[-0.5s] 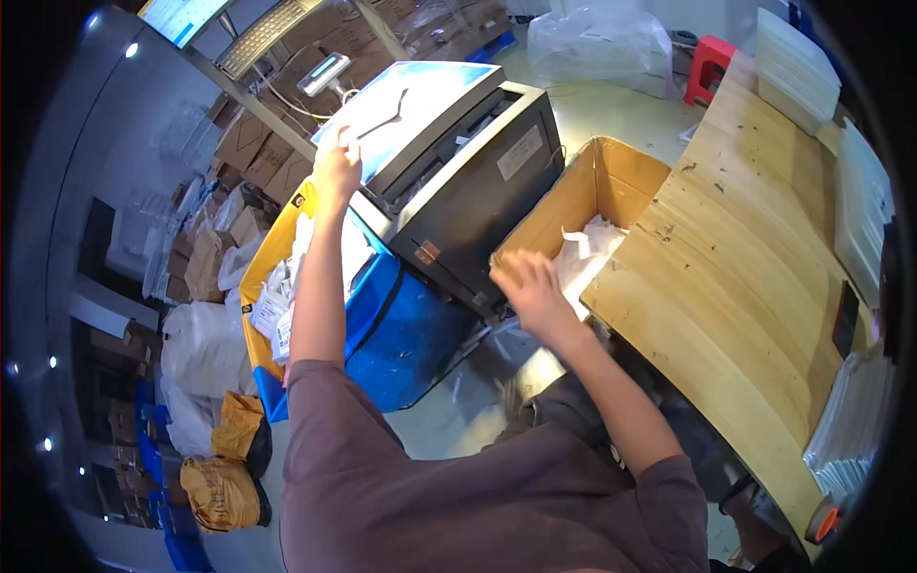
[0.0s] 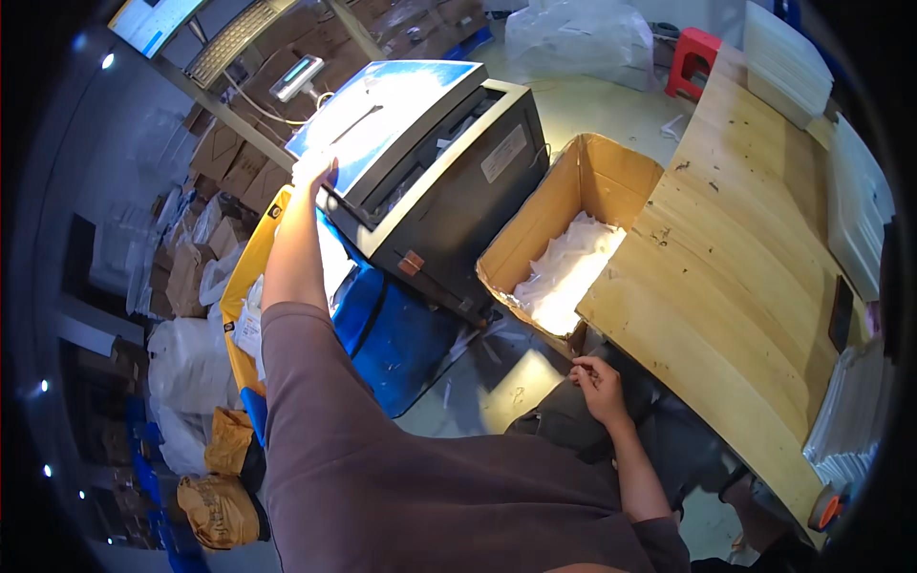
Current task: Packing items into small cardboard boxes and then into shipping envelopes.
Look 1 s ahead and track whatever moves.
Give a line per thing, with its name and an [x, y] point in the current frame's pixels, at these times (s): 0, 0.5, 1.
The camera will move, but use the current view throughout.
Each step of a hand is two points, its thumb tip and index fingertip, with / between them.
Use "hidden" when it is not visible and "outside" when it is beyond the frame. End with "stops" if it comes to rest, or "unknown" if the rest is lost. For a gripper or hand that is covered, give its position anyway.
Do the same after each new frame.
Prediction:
white shipping envelope: [344, 119] [334, 121] [259, 185]
left hand: [330, 154]/[323, 163] [319, 156]/[316, 162] [246, 208]/[221, 204]
right hand: [578, 372]/[574, 363] [587, 364]/[581, 354] [600, 353]/[592, 342]

